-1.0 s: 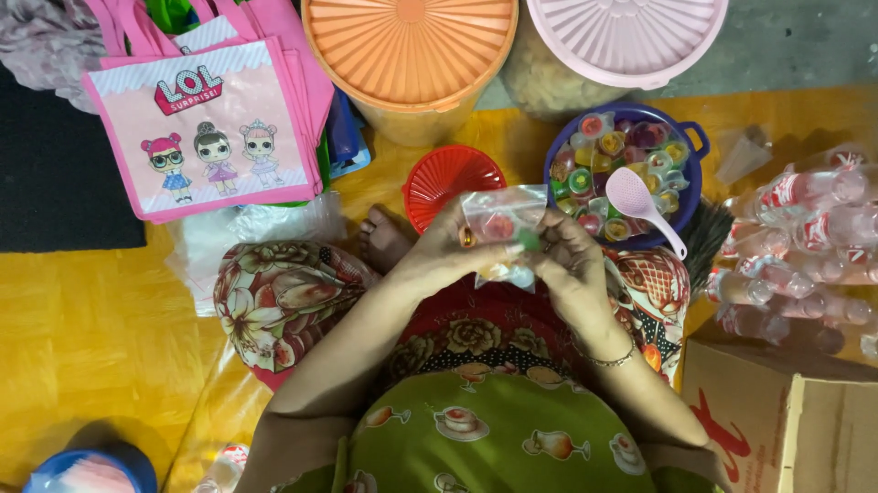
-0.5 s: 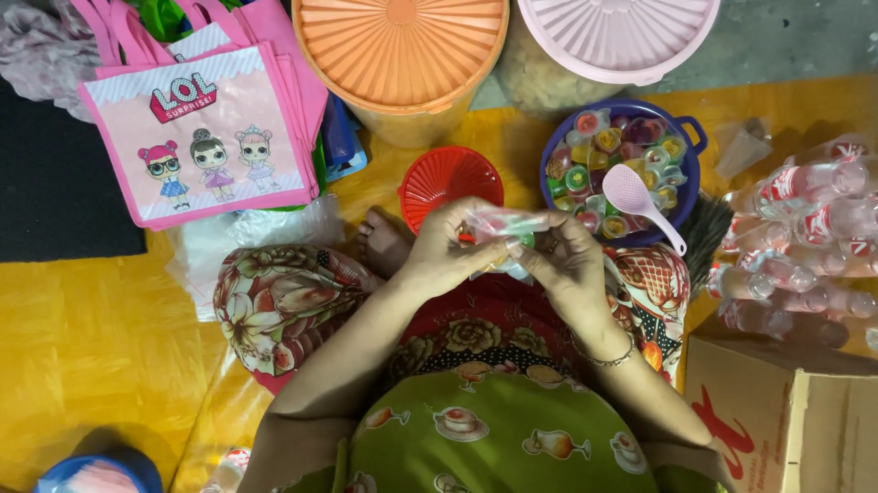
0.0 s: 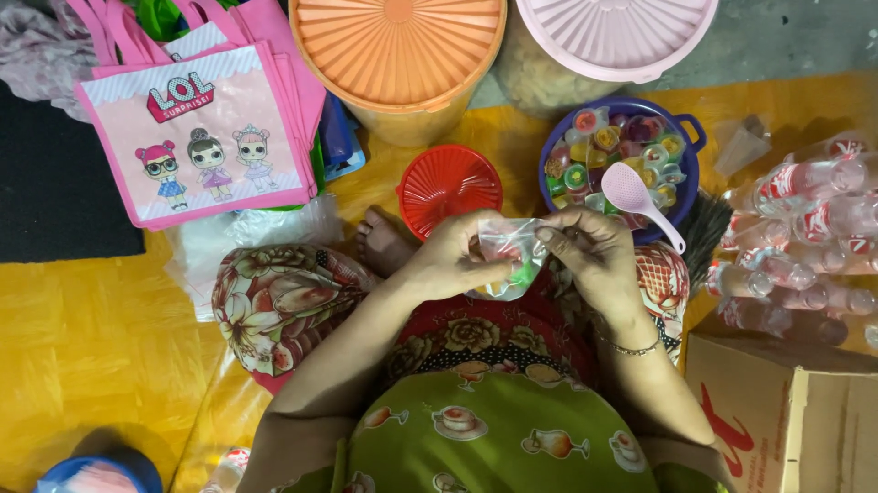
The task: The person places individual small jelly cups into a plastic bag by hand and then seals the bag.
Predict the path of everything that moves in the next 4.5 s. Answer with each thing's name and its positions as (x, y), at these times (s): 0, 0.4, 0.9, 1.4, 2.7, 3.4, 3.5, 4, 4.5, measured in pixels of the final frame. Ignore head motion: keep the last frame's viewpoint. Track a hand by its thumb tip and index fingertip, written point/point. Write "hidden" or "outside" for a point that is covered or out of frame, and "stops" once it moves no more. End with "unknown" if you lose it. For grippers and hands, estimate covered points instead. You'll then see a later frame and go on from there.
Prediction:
left hand: (511, 269)/(515, 231) (518, 275)/(526, 237) (511, 271)/(520, 240) (514, 283)/(518, 259) (519, 268)/(511, 189) (511, 244)/(517, 239) (511, 245)/(517, 240) (522, 250)/(523, 248) (522, 252)/(522, 248)
right hand: (538, 234)/(540, 228) (544, 224)/(547, 220) (533, 238)/(538, 234) (539, 255)/(539, 250) (546, 254)/(552, 261) (557, 239)/(560, 236) (561, 240)/(566, 239) (540, 249)/(539, 244) (530, 246)/(528, 239)

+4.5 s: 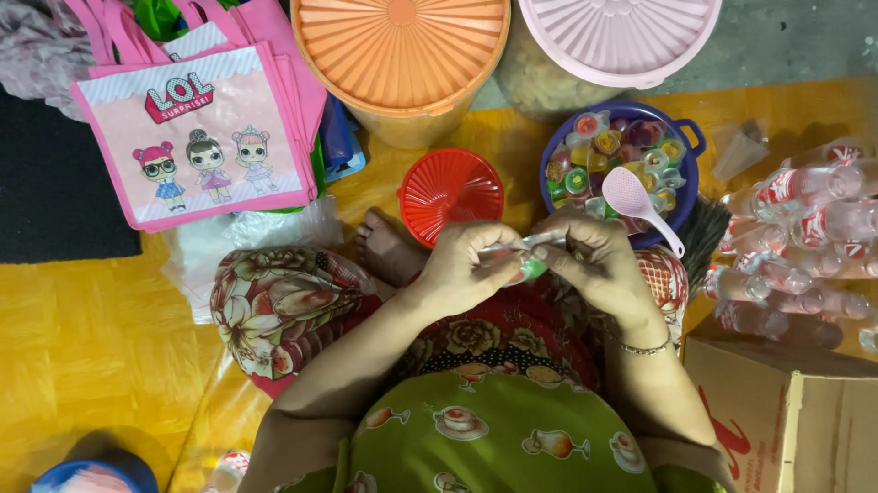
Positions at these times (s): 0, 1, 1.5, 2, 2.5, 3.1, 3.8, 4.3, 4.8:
small clear plastic bag of jelly cups: (528, 259) (528, 263) (522, 238) (514, 237) (522, 234) (512, 232) (510, 237) (510, 228) (664, 111)
left hand: (525, 258)/(525, 254) (522, 249)/(526, 249) (509, 227)/(506, 229) (508, 224)/(505, 220) (519, 217)/(517, 209) (507, 200)/(496, 209) (521, 215)/(516, 207) (509, 203)/(505, 197) (483, 177)/(508, 177)
right hand: (533, 253)/(531, 246) (530, 237)/(535, 244) (564, 202)/(562, 225) (526, 223)/(535, 227) (531, 209)/(542, 214) (532, 204)/(531, 205) (521, 202)/(523, 208) (538, 192)/(547, 215) (747, 57)/(703, 9)

